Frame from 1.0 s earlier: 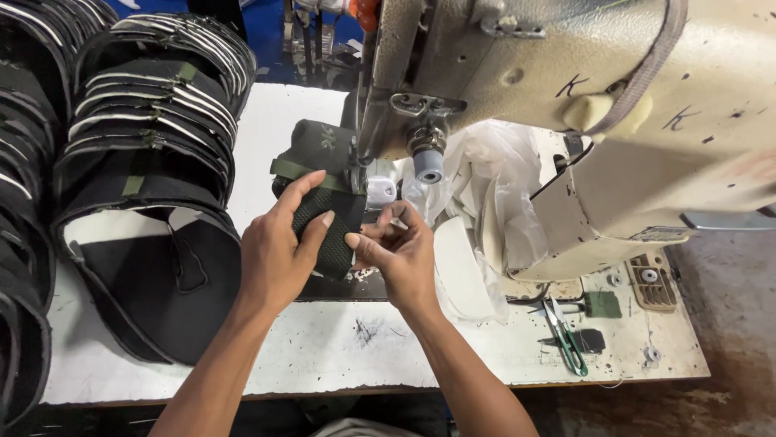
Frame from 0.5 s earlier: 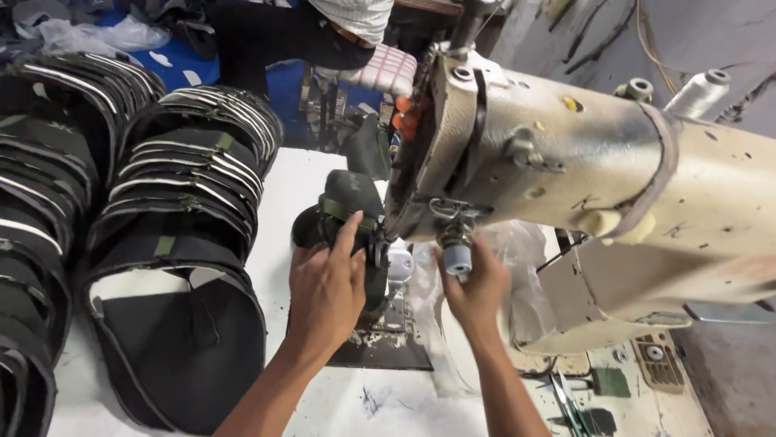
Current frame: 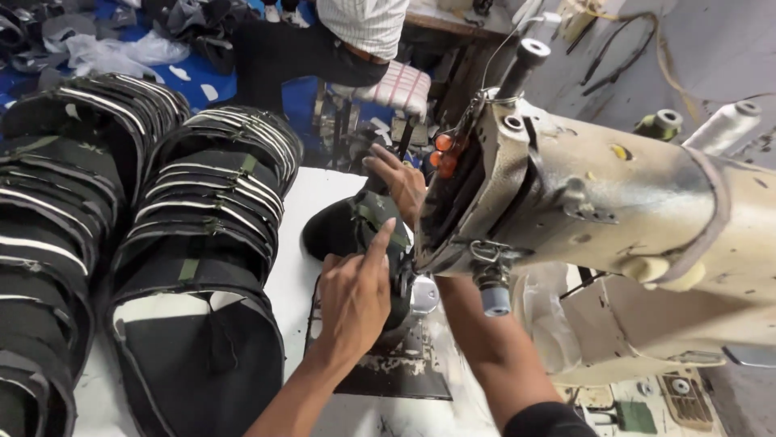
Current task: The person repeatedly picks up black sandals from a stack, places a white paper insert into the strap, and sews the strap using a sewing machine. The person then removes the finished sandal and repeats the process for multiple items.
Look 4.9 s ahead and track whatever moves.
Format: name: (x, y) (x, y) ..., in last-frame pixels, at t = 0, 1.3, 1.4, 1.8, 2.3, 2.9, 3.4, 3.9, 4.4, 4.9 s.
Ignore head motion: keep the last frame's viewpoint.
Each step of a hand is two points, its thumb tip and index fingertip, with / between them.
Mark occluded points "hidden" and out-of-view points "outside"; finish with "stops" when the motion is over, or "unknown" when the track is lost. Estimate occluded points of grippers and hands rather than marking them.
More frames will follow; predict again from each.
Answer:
black sandal upper with green strap: (364, 237) (394, 247) (400, 251) (394, 259) stops
black sandal upper with green strap: (194, 350) (194, 350) (194, 350) (194, 350) (221, 366) (203, 365) (211, 415) (318, 352) (271, 400) (292, 381)
white paper insert: (489, 354) (489, 354) (489, 354) (489, 354) (489, 354) (489, 354) (495, 367) (537, 346) (521, 370) (337, 358)
dark sandal upper piece: (370, 155) (411, 144) hidden hidden hidden hidden hidden hidden hidden hidden
left hand: (382, 266)/(387, 218) (389, 257)/(392, 219) (391, 264)/(397, 229) (313, 310)/(253, 285) (164, 287)/(168, 265) (150, 281)/(158, 278) (166, 312)/(169, 287) outside/(300, 436) outside (284, 413)/(274, 387)
right hand: (375, 185)/(370, 161) (463, 233)/(467, 226) (470, 258)/(479, 252) (475, 390)/(503, 355) (482, 398)/(522, 350) (483, 393)/(516, 350) (501, 363)/(511, 353) (539, 361)/(545, 345) (528, 379)/(534, 358) (362, 368)/(362, 354)

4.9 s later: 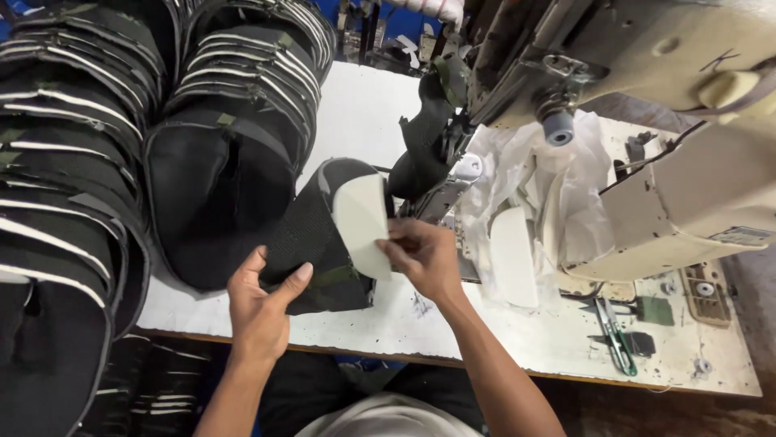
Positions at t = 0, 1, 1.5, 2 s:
black sandal upper with green strap: (318, 243) (365, 250) (430, 225) (399, 193)
left hand: (309, 267)/(301, 245) (370, 236)/(360, 196) (433, 192)/(422, 160) (388, 211)/(382, 143)
right hand: (384, 245)/(385, 234) (397, 288)/(397, 233) (469, 251)/(460, 201) (428, 208)/(456, 198)

